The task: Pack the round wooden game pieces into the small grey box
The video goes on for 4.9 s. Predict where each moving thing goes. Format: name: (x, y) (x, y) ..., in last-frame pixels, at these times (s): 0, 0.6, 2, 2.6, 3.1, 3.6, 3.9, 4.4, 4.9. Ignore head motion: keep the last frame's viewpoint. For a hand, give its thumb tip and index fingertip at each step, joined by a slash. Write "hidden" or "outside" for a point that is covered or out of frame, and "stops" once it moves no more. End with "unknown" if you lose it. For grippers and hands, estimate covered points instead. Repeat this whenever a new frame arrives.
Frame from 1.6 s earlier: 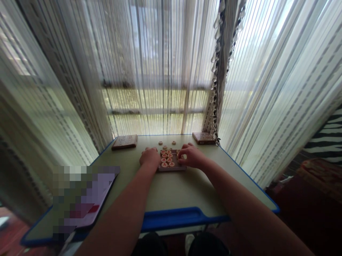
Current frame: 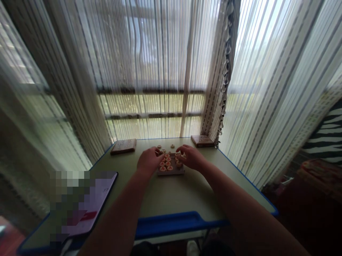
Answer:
left hand: (165, 155)/(161, 154) (175, 155)/(174, 148) (167, 153)/(170, 149) (168, 154)/(173, 154) stops
right hand: (178, 157)/(177, 153) (175, 152)/(176, 152) (178, 163)/(175, 157) (178, 172)/(175, 167) (180, 168)/(175, 167) (183, 169)/(179, 170) (185, 166)/(178, 169) (184, 168)/(176, 170) (179, 164)/(174, 164)

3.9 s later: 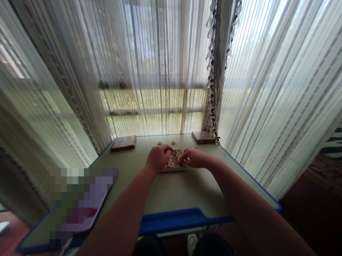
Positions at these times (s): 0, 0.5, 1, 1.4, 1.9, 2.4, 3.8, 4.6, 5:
left hand: (169, 150)/(174, 151) (170, 151)/(175, 152) (170, 151)/(175, 151) (171, 151)/(175, 152) (171, 152)/(175, 153) (163, 147)/(168, 149) (163, 148)/(167, 150) (164, 148)/(167, 151) (162, 147)/(165, 150)
right hand: (187, 163)/(179, 165) (185, 164)/(178, 166) (180, 160)/(175, 160) (179, 163)/(177, 164) (182, 158)/(179, 161) unknown

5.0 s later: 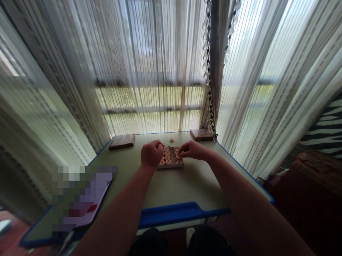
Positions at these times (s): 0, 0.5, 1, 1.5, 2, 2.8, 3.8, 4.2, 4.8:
left hand: (159, 145)/(163, 147) (173, 156)/(176, 157) (177, 163)/(178, 165) (175, 158)/(174, 160) (177, 158)/(175, 160) (176, 158)/(175, 159) (164, 153)/(166, 155) stops
right hand: (179, 157)/(178, 155) (178, 160)/(178, 157) (178, 159)/(178, 155) (179, 158)/(179, 155) (180, 157)/(179, 155) (180, 157)/(180, 155) (172, 158)/(170, 157) stops

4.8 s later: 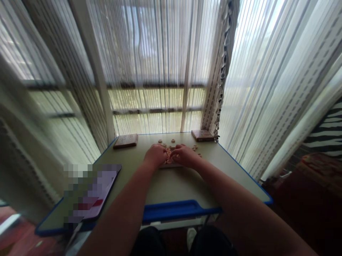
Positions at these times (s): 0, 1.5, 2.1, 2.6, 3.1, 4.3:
left hand: (165, 152)/(166, 154) (162, 156)/(166, 156) (164, 155)/(167, 156) (165, 152)/(168, 154) (169, 149)/(171, 146) (173, 149)/(174, 148)

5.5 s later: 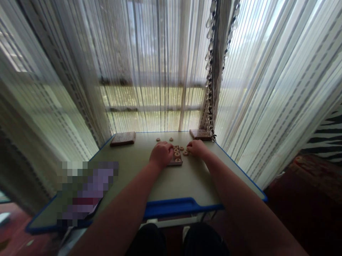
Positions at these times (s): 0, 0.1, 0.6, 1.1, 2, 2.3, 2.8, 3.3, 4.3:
round wooden game piece: (189, 148) (189, 147) (187, 144) (186, 148) (180, 147) (182, 149) (180, 149) (180, 151) (180, 157)
left hand: (172, 149)/(174, 148) (172, 149)/(174, 148) (177, 151)/(175, 151) (178, 154)/(177, 149) (179, 152)/(180, 144) (180, 151)/(180, 146) (180, 153)/(181, 147) (179, 154)/(180, 150) (175, 158)/(179, 159)
right hand: (189, 148)/(188, 148) (189, 148)/(189, 149) (185, 146)/(187, 144) (184, 150)/(183, 147) (182, 149)/(183, 147) (182, 149)/(182, 145) (182, 148)/(180, 145) (182, 154)/(179, 150) (179, 161)/(178, 158)

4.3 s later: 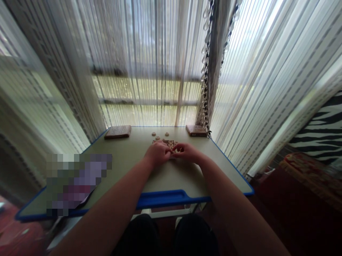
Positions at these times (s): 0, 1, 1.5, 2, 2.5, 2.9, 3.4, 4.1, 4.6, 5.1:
left hand: (169, 153)/(173, 153) (168, 153)/(171, 153) (168, 152)/(171, 150) (167, 149)/(169, 148) (167, 150)/(169, 149) (167, 148)/(169, 145) (169, 147)/(170, 145) (171, 144)/(170, 140) (161, 138)/(162, 134) (146, 135)/(150, 135)
right hand: (173, 156)/(173, 152) (174, 154)/(173, 153) (174, 154)/(173, 153) (175, 151)/(174, 151) (175, 151)/(174, 151) (175, 150)/(174, 151) (176, 150)/(174, 150) (176, 150)/(174, 151) (184, 143)/(182, 138) (183, 145)/(181, 140)

